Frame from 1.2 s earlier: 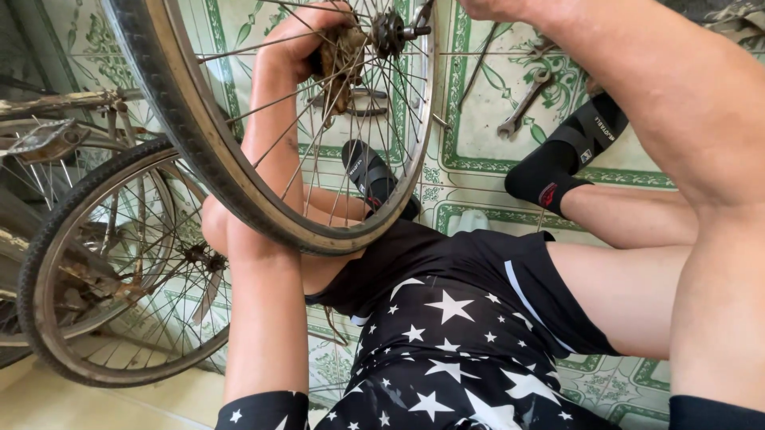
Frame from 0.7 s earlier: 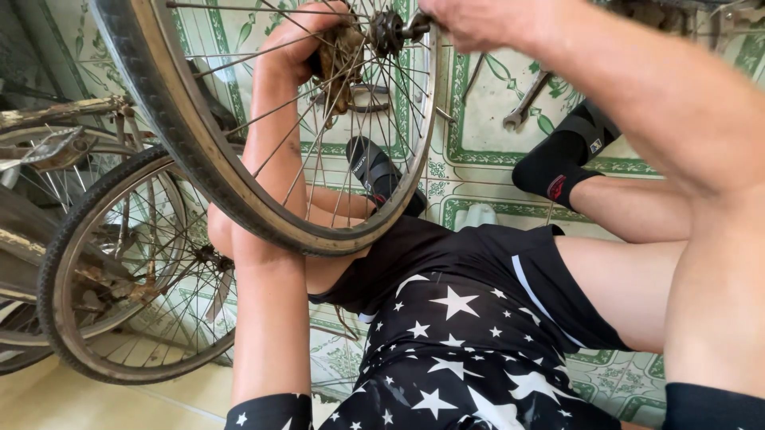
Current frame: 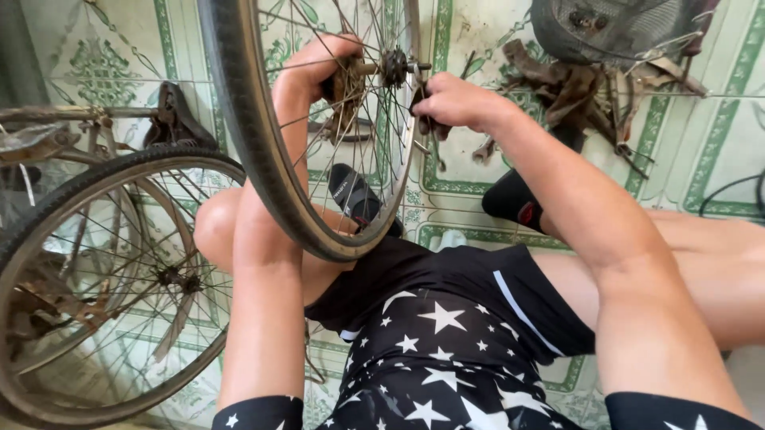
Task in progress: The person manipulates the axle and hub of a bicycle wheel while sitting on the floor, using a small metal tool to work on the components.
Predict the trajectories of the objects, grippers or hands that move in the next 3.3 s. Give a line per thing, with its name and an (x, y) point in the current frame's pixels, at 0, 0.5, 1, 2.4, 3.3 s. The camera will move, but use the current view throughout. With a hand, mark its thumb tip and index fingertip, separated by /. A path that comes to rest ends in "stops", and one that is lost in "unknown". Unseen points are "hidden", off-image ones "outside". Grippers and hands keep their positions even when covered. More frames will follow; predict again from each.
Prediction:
bicycle wheel with black tire: (323, 78) (331, 72) (344, 94) (343, 94) (335, 76)
small metal wrench: (424, 119) (395, 138) (442, 130) (420, 42) (426, 63)
right hand: (410, 109)/(415, 116) (395, 96)/(397, 104) (449, 107)/(445, 111) (427, 42)/(427, 30) (420, 74)/(437, 83)

